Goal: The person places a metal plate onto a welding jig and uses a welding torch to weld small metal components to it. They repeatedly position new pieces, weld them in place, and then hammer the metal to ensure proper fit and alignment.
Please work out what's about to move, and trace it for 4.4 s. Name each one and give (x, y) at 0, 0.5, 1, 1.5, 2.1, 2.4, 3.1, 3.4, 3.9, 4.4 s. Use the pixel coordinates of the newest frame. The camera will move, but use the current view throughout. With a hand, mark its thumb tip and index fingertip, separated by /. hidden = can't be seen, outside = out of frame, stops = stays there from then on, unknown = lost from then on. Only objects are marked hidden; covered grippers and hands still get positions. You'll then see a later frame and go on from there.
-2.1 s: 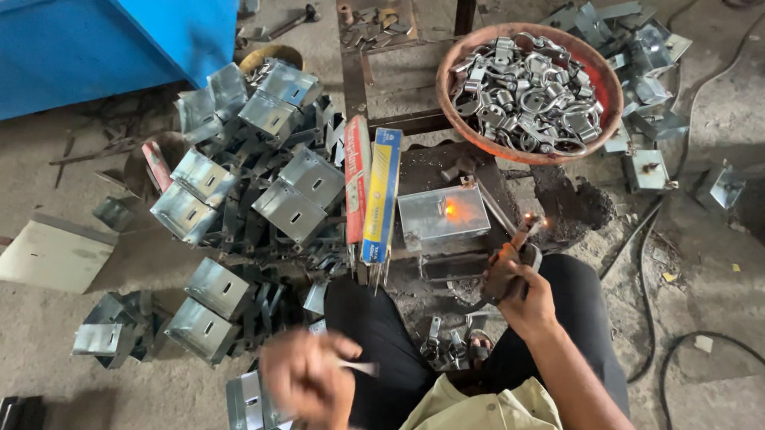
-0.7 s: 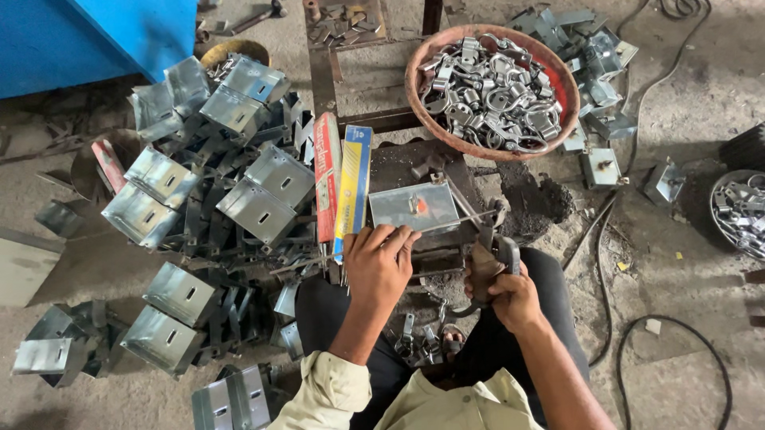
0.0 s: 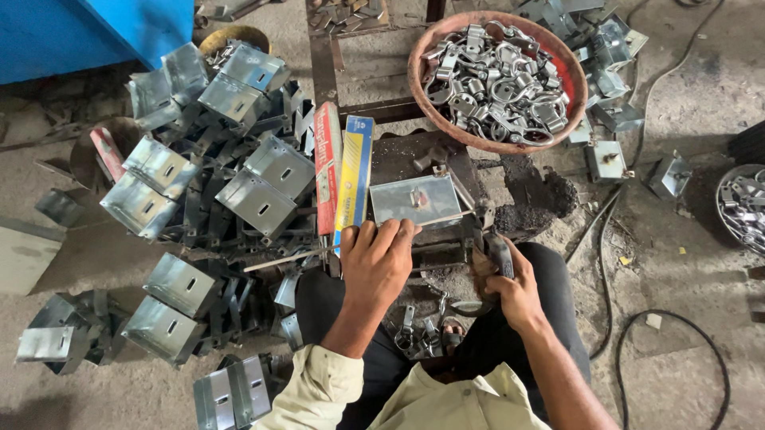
welding electrode holder: (494, 263) (507, 257) (619, 307) (604, 297) (625, 315) (570, 308) (562, 317) (565, 320) (567, 314) (569, 312)
thin welding rod: (335, 247) (393, 226) (572, 209) (582, 221) (540, 228) (524, 230) (500, 241) (498, 241) (511, 244) (509, 236)
left hand: (416, 226)/(406, 225) (390, 220)/(390, 210) (389, 240)/(381, 224) (368, 270)/(363, 260) (351, 275)/(349, 266) stops
right hand: (494, 285)/(482, 244) (493, 291)/(500, 247) (575, 321)/(641, 302) (565, 312)/(634, 292) (593, 327)/(650, 310) (535, 325)/(585, 303) (530, 337)/(571, 309) (534, 343)/(572, 313) (535, 342)/(571, 308) (546, 332)/(571, 300)

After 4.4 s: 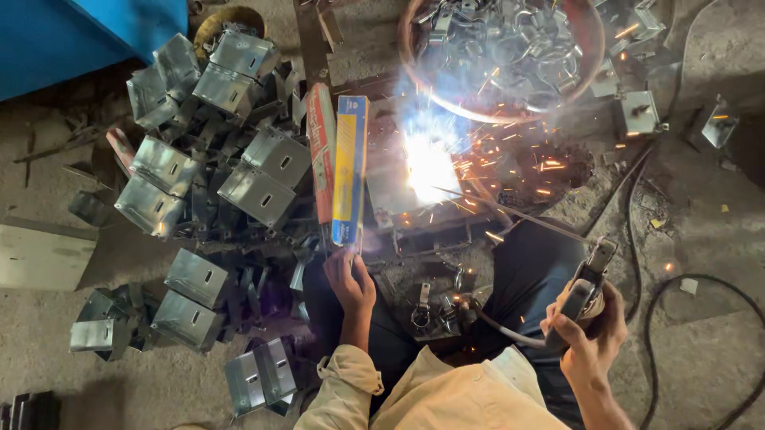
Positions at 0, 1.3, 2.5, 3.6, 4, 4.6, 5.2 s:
welding electrode holder: (582, 294) (402, 347) (383, 350) (382, 369) (394, 349) (398, 342) (489, 336)
thin welding rod: (516, 214) (381, 256) (368, 264) (351, 290) (376, 262) (381, 259) hidden
left hand: (359, 256)/(356, 249) (325, 261)/(328, 251) (322, 262)/(328, 252) stops
right hand: (556, 316)/(586, 279) (428, 375)/(427, 331) (412, 374)/(412, 325) (414, 380)/(403, 344) (425, 376)/(416, 334) (427, 371)/(417, 327) (478, 343)/(531, 302)

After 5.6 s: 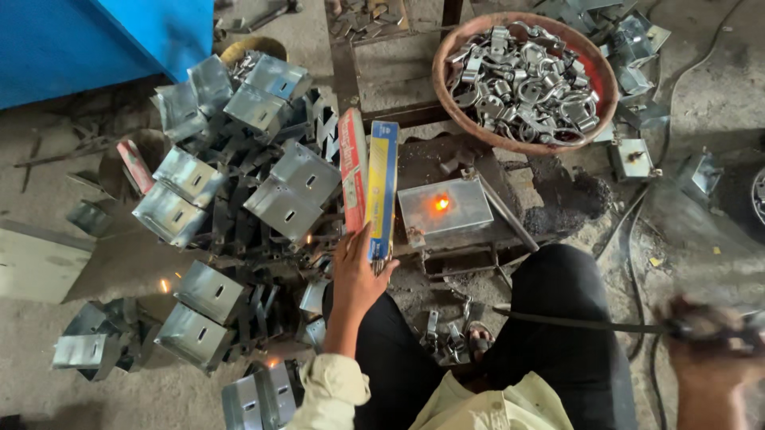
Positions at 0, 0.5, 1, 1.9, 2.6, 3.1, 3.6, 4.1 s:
welding electrode holder: (711, 332) (623, 356) (622, 350) (622, 340) stops
galvanized metal plate with tabs: (443, 208) (443, 208) (443, 208) (443, 208) (445, 225) (447, 226) (483, 180) outside
left hand: (395, 264)/(369, 226) (408, 243)/(397, 182) (400, 246)/(397, 188) (396, 249)/(399, 191) (395, 250)/(404, 192) (394, 244)/(408, 188) (446, 200)/(438, 194) (451, 116)/(461, 87)
right hand: (737, 330)/(712, 324) (624, 339)/(606, 349) (619, 294)/(612, 285) (509, 290)/(496, 290) (488, 265)/(494, 240) (492, 289)/(489, 273) (532, 297)/(517, 293) (548, 300)/(532, 296)

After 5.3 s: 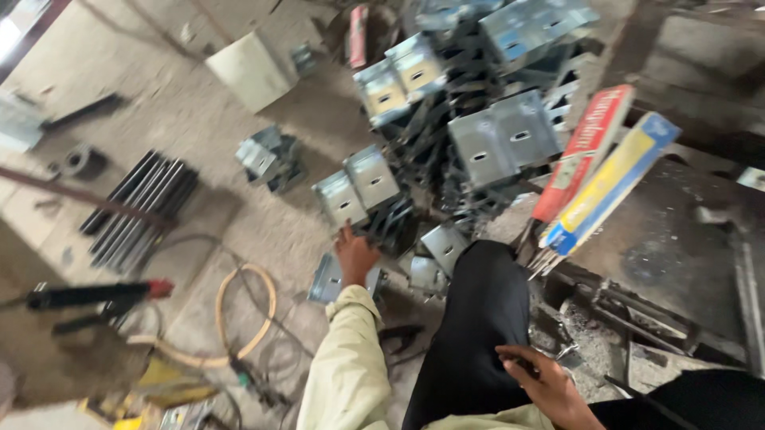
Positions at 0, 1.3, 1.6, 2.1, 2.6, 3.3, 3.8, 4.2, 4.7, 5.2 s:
galvanized slotted metal plate: (339, 201) (653, 308) (638, 305) (666, 319) (668, 311) (668, 311) (651, 314) (651, 302) (642, 300) (654, 302)
metal-handled hammer: (702, 279) (702, 279) (702, 279) (702, 279) (702, 279) (702, 279) (702, 268) (704, 328) outside (714, 390)
shiny metal ring latch: hidden hidden hidden outside (717, 390) (675, 367) (634, 320) (640, 316) stops
left hand: (374, 248)/(368, 242) (628, 375)/(651, 370) (615, 368)/(638, 358) (660, 352)/(673, 329) (713, 414)/(727, 361) outside/(658, 416) (638, 359)/(634, 347) (626, 352)/(635, 346) (637, 370)/(635, 338) (660, 355)/(637, 339)
right hand: (507, 364)/(502, 350) outside outside outside (737, 379)/(728, 363) (661, 368)/(653, 359) (722, 336)/(753, 329) (680, 394)/(692, 382) outside (713, 410)/(758, 388)

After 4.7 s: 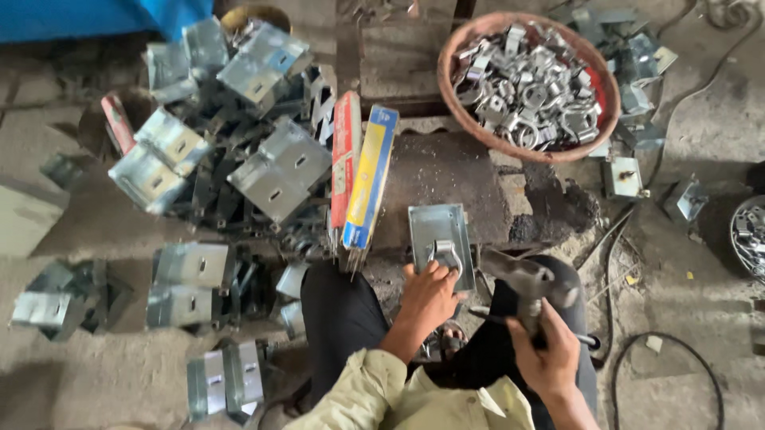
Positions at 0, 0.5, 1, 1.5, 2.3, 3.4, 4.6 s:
welding electrode holder: (602, 359) (602, 359) (602, 359) (602, 359) (602, 359) (702, 333) (596, 325)
thin welding rod: (615, 286) (615, 286) (615, 286) (615, 286) (615, 286) (676, 235) (542, 238)
galvanized slotted metal plate: (440, 244) (441, 242) (414, 185) (412, 180) (434, 189) stops
metal-handled hammer: (530, 299) (506, 282) (471, 250) (490, 235) (488, 219) stops
shiny metal ring latch: (445, 257) (441, 255) hidden hidden (432, 178) (431, 184) (431, 185)
left hand: (465, 296)/(455, 273) (465, 277)/(451, 274) (422, 146)/(406, 168) (404, 143)/(407, 172) (435, 183)/(431, 168) (427, 183)/(427, 176) (425, 183)/(426, 177)
right hand: (514, 319)/(530, 302) (501, 297)/(515, 266) (464, 267)/(471, 233) (480, 242)/(490, 213) (630, 307)/(635, 329) (674, 341)/(723, 335) (553, 338)/(607, 321)

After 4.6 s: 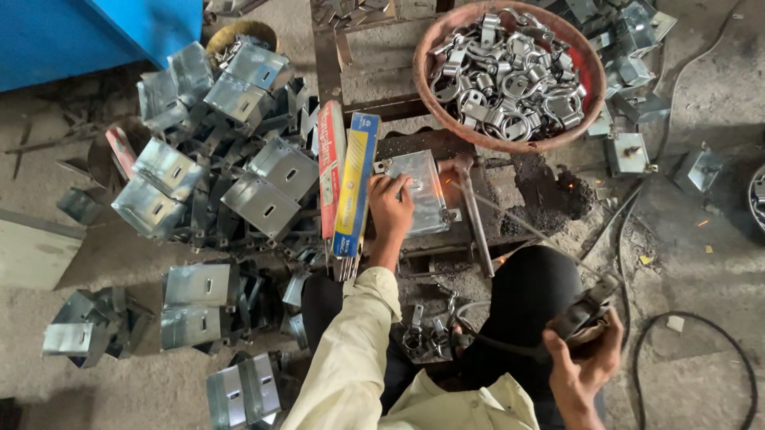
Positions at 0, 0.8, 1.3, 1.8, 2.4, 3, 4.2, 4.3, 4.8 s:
welding electrode holder: (586, 313) (549, 304) (547, 302) (553, 299) (546, 297) (545, 300) (543, 301) (541, 300) (537, 298)
thin welding rod: (526, 227) (496, 223) (507, 230) (503, 223) (492, 222) (489, 224) (491, 223) stops
right hand: (547, 328)/(603, 306) (516, 317)/(566, 287) (517, 318)/(559, 286) (519, 317)/(561, 289) (515, 317)/(558, 289) (510, 317)/(557, 288) (511, 316)/(560, 289) (508, 316)/(555, 289) (504, 316)/(549, 287)

